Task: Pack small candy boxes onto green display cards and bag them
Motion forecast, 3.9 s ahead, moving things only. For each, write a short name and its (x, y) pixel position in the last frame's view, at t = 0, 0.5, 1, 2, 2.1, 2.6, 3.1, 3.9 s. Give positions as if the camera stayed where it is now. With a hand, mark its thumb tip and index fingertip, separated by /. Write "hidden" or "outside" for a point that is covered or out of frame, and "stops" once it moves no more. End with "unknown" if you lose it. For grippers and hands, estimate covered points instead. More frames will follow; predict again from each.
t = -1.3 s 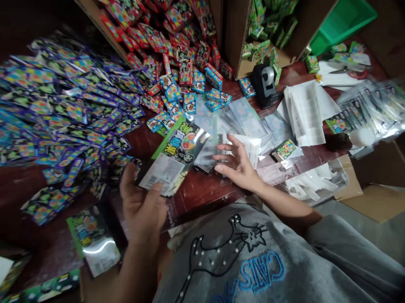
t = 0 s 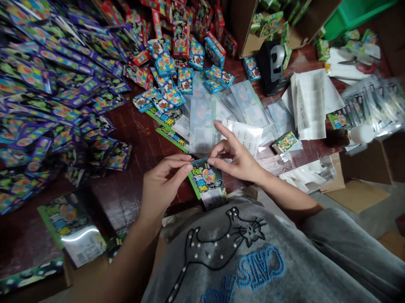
green display card in clear bag: (208, 183) (208, 184) (211, 184) (60, 240) stops
green display card in clear bag: (202, 125) (202, 125) (202, 125) (201, 122) (200, 128) (167, 185) (163, 217) (161, 209)
left hand: (192, 167)/(189, 167) (195, 175)/(191, 170) (197, 170)/(195, 168) unknown
right hand: (210, 162)/(212, 122) (216, 166)/(212, 125) (206, 163)/(203, 159) (195, 154)/(193, 121) (201, 172)/(196, 135) (208, 186)/(203, 179) (174, 205)/(160, 179) (165, 191)/(161, 191)

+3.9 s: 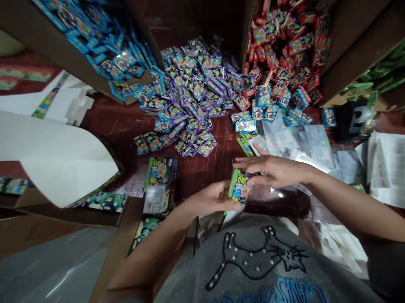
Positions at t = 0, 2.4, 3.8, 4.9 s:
green display card in clear bag: (237, 194) (213, 183) stops
blue candy box: hidden (168, 102) (242, 160) hidden
purple candy box: hidden (166, 144) (250, 158) (250, 158)
left hand: (242, 203)/(244, 192) (174, 157)/(151, 130) (242, 172)/(240, 143) (250, 164)/(251, 141)
right hand: (247, 182)/(240, 181) (157, 103)/(171, 103) (372, 96)/(384, 99) unknown

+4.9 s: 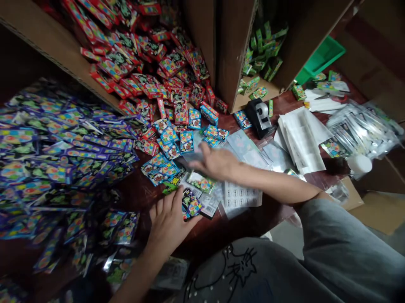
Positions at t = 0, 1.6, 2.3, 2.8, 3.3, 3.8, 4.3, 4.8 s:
green display card in clear bag: (161, 271) (156, 273) (157, 268) (167, 292) (154, 288) (162, 270) (164, 265) (164, 264)
blue candy box: hidden (176, 220) (176, 220) (169, 227) (182, 246) hidden hidden hidden
purple candy box: (190, 204) (190, 204) (190, 204) (190, 212) (189, 221) (188, 231) (194, 230) (186, 231)
red candy box: hidden (205, 196) (202, 197) hidden hidden hidden hidden (195, 227)
left hand: (196, 211)/(182, 187) (181, 277)/(177, 239) (182, 260)/(177, 223) (192, 282)/(172, 253) (179, 276)/(146, 261) (187, 262)/(162, 244) (188, 256)/(161, 241) (188, 255)/(163, 238)

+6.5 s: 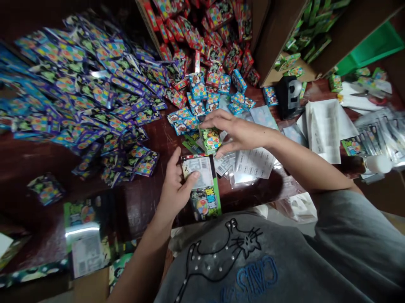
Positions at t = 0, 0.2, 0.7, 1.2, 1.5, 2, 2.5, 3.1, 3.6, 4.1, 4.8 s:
green display card in clear bag: (202, 187) (212, 186) (220, 188) (214, 184) (218, 184) (232, 187) (241, 186) (241, 180) (241, 181) (240, 184) (239, 192)
green candy box: (211, 139) (211, 134) (218, 152) (209, 161) hidden hidden hidden hidden hidden hidden hidden
white sticker sheet: (254, 163) (254, 163) (254, 163) (254, 163) (254, 163) (254, 163) (254, 163) (258, 164) (262, 164) (251, 156) (251, 156)
left hand: (199, 172)/(184, 150) (208, 174)/(201, 161) (217, 177)/(199, 161) (210, 178)/(193, 165) (205, 173)/(198, 168) (222, 165)/(218, 165) (236, 169)/(231, 168) (247, 159)/(241, 159) (245, 159)/(242, 159) (244, 159)/(239, 158) (231, 171)/(227, 168)
right hand: (216, 158)/(197, 130) (215, 145)/(200, 128) (217, 153)/(208, 148) (216, 170)/(211, 158) (227, 170)/(224, 162) (237, 168)/(237, 167) (254, 164)/(253, 169) (246, 143)/(247, 145) (249, 141)/(239, 127) (254, 143)/(272, 107) (242, 167)/(239, 125)

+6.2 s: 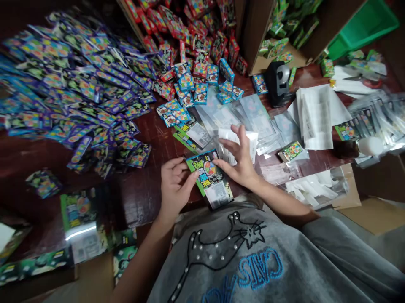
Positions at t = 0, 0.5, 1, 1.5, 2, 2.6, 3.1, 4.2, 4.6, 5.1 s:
green display card in clear bag: (209, 178) (213, 182) (215, 181) (218, 185) (218, 182) (222, 182) (220, 184) (78, 227) stops
green display card in clear bag: (193, 136) (193, 136) (193, 136) (193, 136) (193, 136) (193, 136) (193, 136) (191, 139) (184, 154) (156, 183)
blue candy box: hidden hidden hidden hidden hidden hidden hidden (175, 120) (184, 149) (185, 147)
left hand: (197, 174)/(183, 162) (197, 167)/(189, 164) (202, 164)/(193, 151) (207, 167)/(208, 166) (211, 159)/(208, 158) (216, 167)/(216, 165) (213, 165)/(214, 164) (151, 185)/(135, 172) (186, 161)/(184, 162) (157, 190)/(159, 174)
right hand: (215, 163)/(241, 125) (219, 162)/(239, 126) (222, 158)/(246, 132) (222, 162)/(248, 124) (222, 156)/(237, 114) (228, 156)/(216, 129) (222, 162)/(208, 136) (186, 175)/(187, 153) (191, 186)/(184, 184) (153, 163)/(143, 155)

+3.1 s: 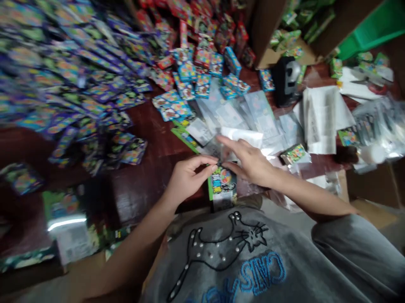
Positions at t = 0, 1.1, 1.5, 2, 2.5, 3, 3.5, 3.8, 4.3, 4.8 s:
green display card in clear bag: (222, 185) (67, 223) stops
green display card in clear bag: (195, 132) (193, 136) (185, 151) (155, 182) (187, 195) (178, 174) (168, 186) (167, 188) (154, 191) (158, 188)
purple candy box: hidden hidden hidden hidden hidden hidden hidden hidden (155, 81) (151, 96)
blue candy box: hidden (178, 114) (186, 146) (188, 146) (192, 144) (192, 144) (194, 144) (193, 144) (198, 145) (198, 145)
left hand: (218, 167)/(219, 164) (150, 184)/(133, 168) (188, 160)/(185, 159) (157, 189)/(159, 172) (197, 196)/(195, 177) (179, 169)/(180, 163) (161, 215)/(157, 198) (183, 215)/(192, 200) (188, 199)/(190, 173) (188, 196)/(161, 165)
right hand: (227, 163)/(215, 135) (186, 173)/(189, 150) (192, 186)/(184, 183) (153, 161)/(142, 151) (193, 182)/(199, 181) (186, 165)/(193, 165) (194, 152)/(192, 132) (198, 159)/(177, 134) (166, 114)/(146, 85) (149, 88)/(144, 77)

